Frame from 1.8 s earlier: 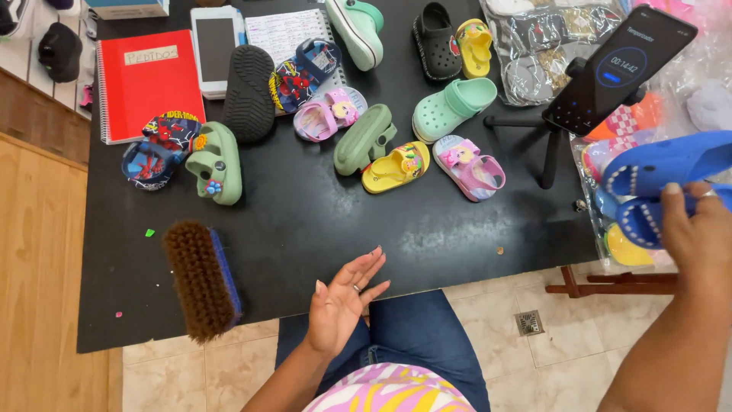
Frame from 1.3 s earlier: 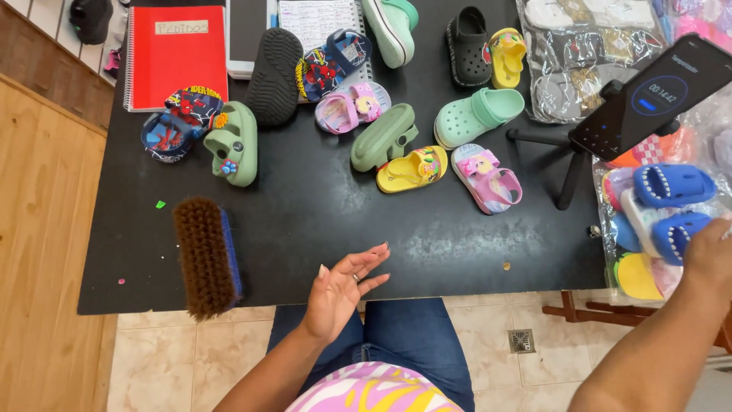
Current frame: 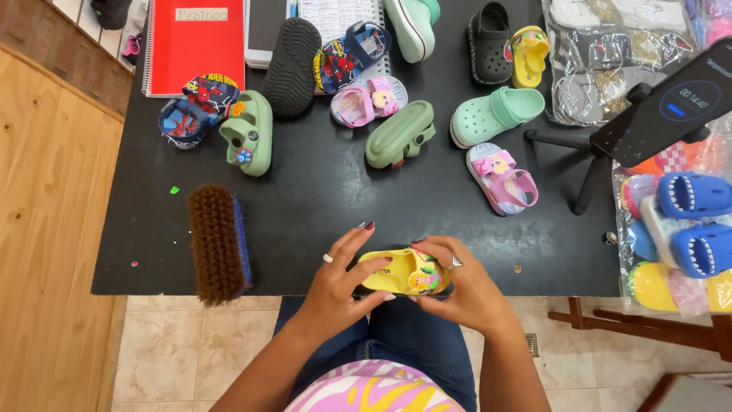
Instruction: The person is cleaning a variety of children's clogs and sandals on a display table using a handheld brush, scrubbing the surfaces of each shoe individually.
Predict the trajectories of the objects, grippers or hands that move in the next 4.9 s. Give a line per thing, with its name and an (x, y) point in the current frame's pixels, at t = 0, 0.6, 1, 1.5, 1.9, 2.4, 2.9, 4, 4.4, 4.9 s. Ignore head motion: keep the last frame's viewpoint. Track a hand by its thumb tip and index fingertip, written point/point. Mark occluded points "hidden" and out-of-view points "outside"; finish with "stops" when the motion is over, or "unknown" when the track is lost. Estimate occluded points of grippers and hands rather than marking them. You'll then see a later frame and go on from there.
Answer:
yellow cartoon sandal: (403, 272) (414, 267) (397, 267) (406, 292) (403, 328) (402, 301) (394, 247) (416, 273) (404, 263) (401, 232)
blue brush with brown bristles: (218, 244) (218, 244) (218, 244) (214, 243) (344, 277) (330, 259) (346, 278) (332, 277) (318, 262) (341, 295)
left hand: (389, 288)/(388, 261) (328, 289)/(315, 267) (252, 295)/(167, 278) (217, 279)/(145, 265) (409, 334)/(402, 276) (398, 305)/(390, 262) (414, 325)/(417, 281) (406, 317)/(395, 272) (386, 305)/(385, 255) (403, 342)/(402, 305)
right hand: (415, 296)/(414, 247) (416, 299)/(432, 244) (397, 306)/(428, 257) (450, 276)/(390, 237) (439, 279)/(383, 256) (428, 274)/(382, 279) (422, 246)/(385, 222) (422, 229)/(388, 227) (413, 220)/(376, 224) (422, 203)/(378, 194)

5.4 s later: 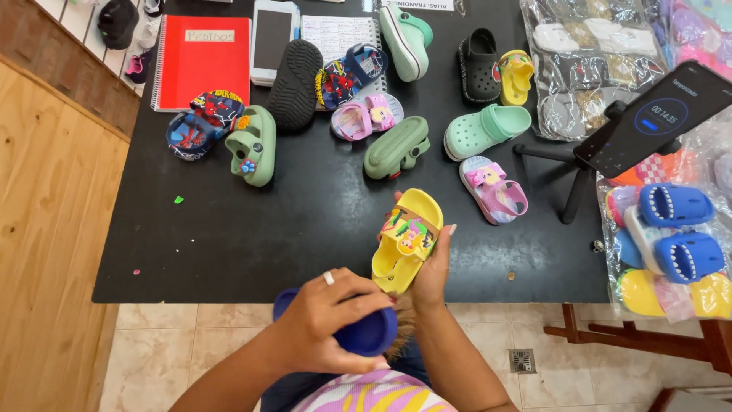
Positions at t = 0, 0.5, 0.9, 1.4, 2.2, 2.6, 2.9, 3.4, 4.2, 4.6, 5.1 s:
yellow cartoon sandal: (407, 241) (408, 237) (402, 242) (387, 247) (391, 300) (393, 291) (379, 265) (368, 268) stops
blue brush with brown bristles: (340, 320) (335, 303) (330, 291) (321, 278) (314, 271) (293, 267) (291, 250) (228, 235) stops
left hand: (392, 363)/(389, 302) (400, 326)/(385, 276) (396, 304)/(372, 259) (389, 277)/(367, 244) (385, 303)/(366, 263) (359, 292)/(327, 250) (304, 275)/(272, 241) (246, 269)/(195, 279) (408, 288)/(412, 255) (406, 282)/(408, 260) (437, 220)/(441, 194)
right hand: (454, 222)/(398, 196) (457, 229)/(409, 194) (448, 232)/(397, 198) (416, 220)/(365, 215) (425, 269)/(379, 246) (426, 266)/(384, 242) (399, 246)/(388, 223) (377, 260)/(373, 236) (464, 213)/(484, 180) (483, 120)/(506, 83) (491, 91)/(499, 78)

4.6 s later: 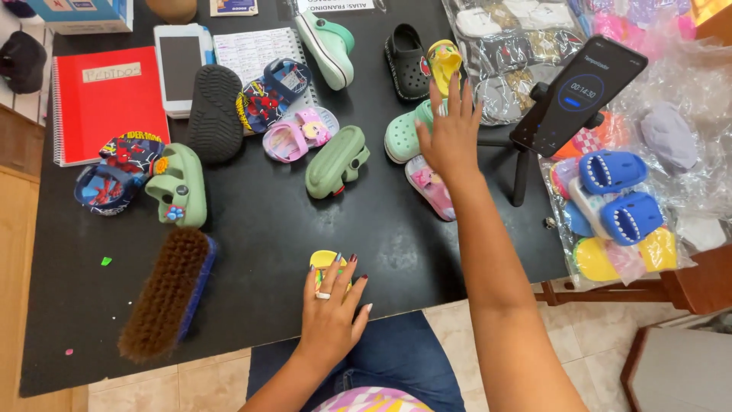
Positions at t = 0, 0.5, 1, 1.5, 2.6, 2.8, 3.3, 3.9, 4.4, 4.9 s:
yellow cartoon sandal: (444, 64) (446, 59) (459, 23) (349, 262) (364, 286) (361, 281) (351, 288) (358, 297) (358, 340) (385, 310)
blue brush with brown bristles: (168, 294) (168, 294) (168, 294) (168, 294) (166, 303) (169, 302) (298, 341) (248, 353) (266, 357) (270, 339)
left hand: (367, 303)/(364, 281) (386, 235)/(385, 209) (374, 203)/(369, 169) (356, 299)/(330, 234) (190, 338)/(82, 349) (183, 344)/(81, 353) (325, 383)/(307, 318) (312, 371)/(279, 331) (344, 383)/(327, 347) (310, 357)/(294, 305)
right hand: (418, 121)/(433, 81) (422, 89)/(430, 74) (448, 59)/(454, 20) (382, 285)/(405, 269) (387, 276)/(332, 279) (381, 268)/(332, 277) (374, 274)/(330, 278) (389, 283)/(339, 283) (350, 346)/(332, 308) (411, 294)/(358, 324)

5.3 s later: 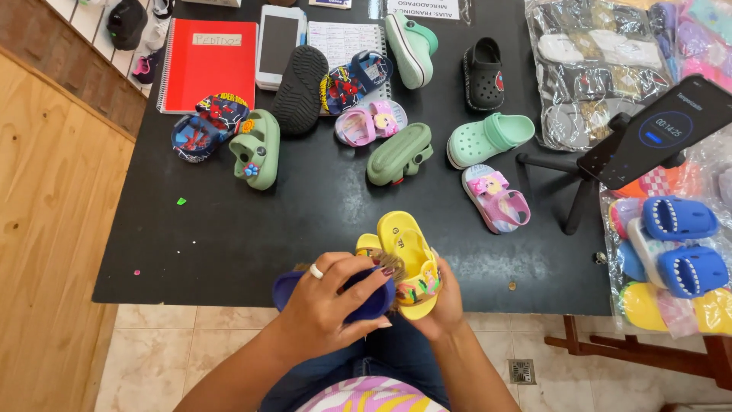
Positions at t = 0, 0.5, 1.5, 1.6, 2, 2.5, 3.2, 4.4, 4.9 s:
yellow cartoon sandal: (411, 264) (418, 243) (406, 278) (401, 284) (398, 271) (397, 292) (416, 247) (420, 243) (392, 285)
blue brush with brown bristles: (336, 290) (356, 301) (326, 295) (325, 263) (351, 309) (350, 274) (349, 285) (331, 293) (162, 230)
left hand: (389, 322)/(383, 274) (411, 328)/(413, 310) (314, 321)/(303, 259) (340, 288)/(304, 243) (354, 333)/(367, 291) (345, 304)/(362, 258) (346, 314)/(363, 269) (338, 320)/(344, 268) (128, 213)/(165, 220)
right hand: (443, 252)/(396, 252) (445, 250)/(399, 233) (425, 285)/(398, 259) (419, 291)/(394, 268) (421, 286)/(376, 272) (418, 266)/(373, 272) (442, 239)/(396, 232) (457, 244)/(410, 225) (397, 332)/(368, 285)

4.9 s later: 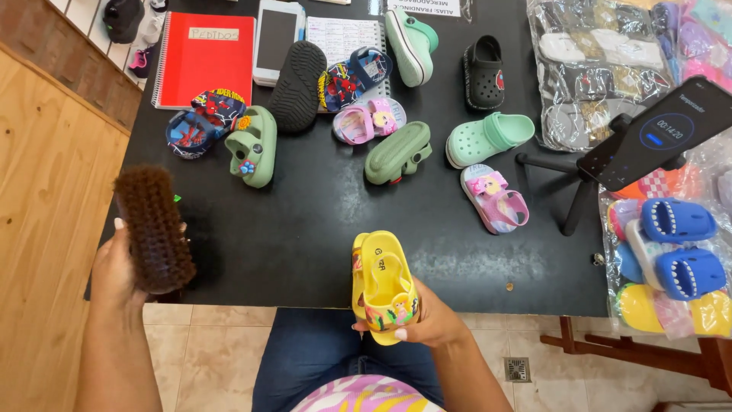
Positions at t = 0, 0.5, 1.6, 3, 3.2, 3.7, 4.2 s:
yellow cartoon sandal: (360, 275) (360, 275) (360, 275) (346, 259) (348, 261) (351, 266) (363, 279)
yellow cartoon sandal: (389, 287) (387, 290) (395, 324) (384, 263) (384, 264) (390, 260) (405, 276)
left hand: (121, 213)/(159, 219) (125, 223)/(130, 221) (361, 348)/(354, 357) (355, 300)/(350, 281) (343, 272)/(321, 236) (345, 282)/(326, 249) (350, 296)/(338, 268)
right hand: (394, 336)/(365, 288) (431, 287)/(386, 272) (417, 311)/(369, 300) (376, 309)/(384, 282) (395, 274)/(413, 244) (397, 269)/(414, 236) (386, 303)/(373, 270)

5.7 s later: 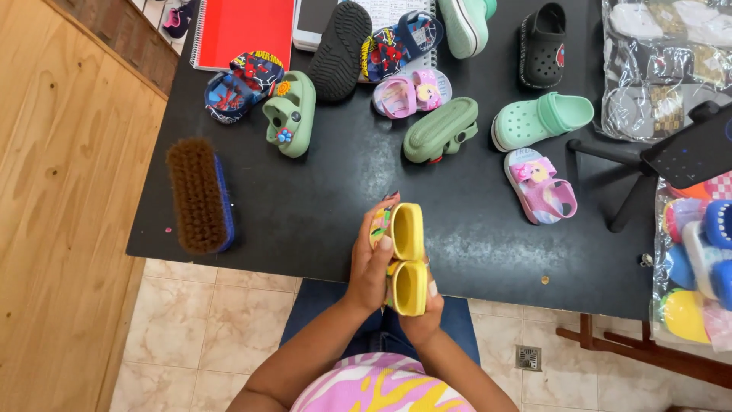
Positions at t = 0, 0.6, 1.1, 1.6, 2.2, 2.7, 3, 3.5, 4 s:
yellow cartoon sandal: (400, 232) (431, 206) (435, 211) (570, 263) outside outside outside outside outside
yellow cartoon sandal: (407, 286) (442, 253) (436, 265) (547, 317) outside outside outside outside outside
left hand: (387, 237)/(393, 203) (429, 256)/(419, 221) (420, 236)/(422, 236) (544, 285)/(552, 284) (634, 347)/(652, 340) (476, 272)/(493, 271) (577, 276)/(580, 275) (559, 229)/(581, 209) (557, 231)/(557, 217)
right hand: (420, 280)/(412, 263) (477, 259)/(442, 229) (474, 257)/(499, 241) (572, 299)/(579, 301) outside outside outside outside outside

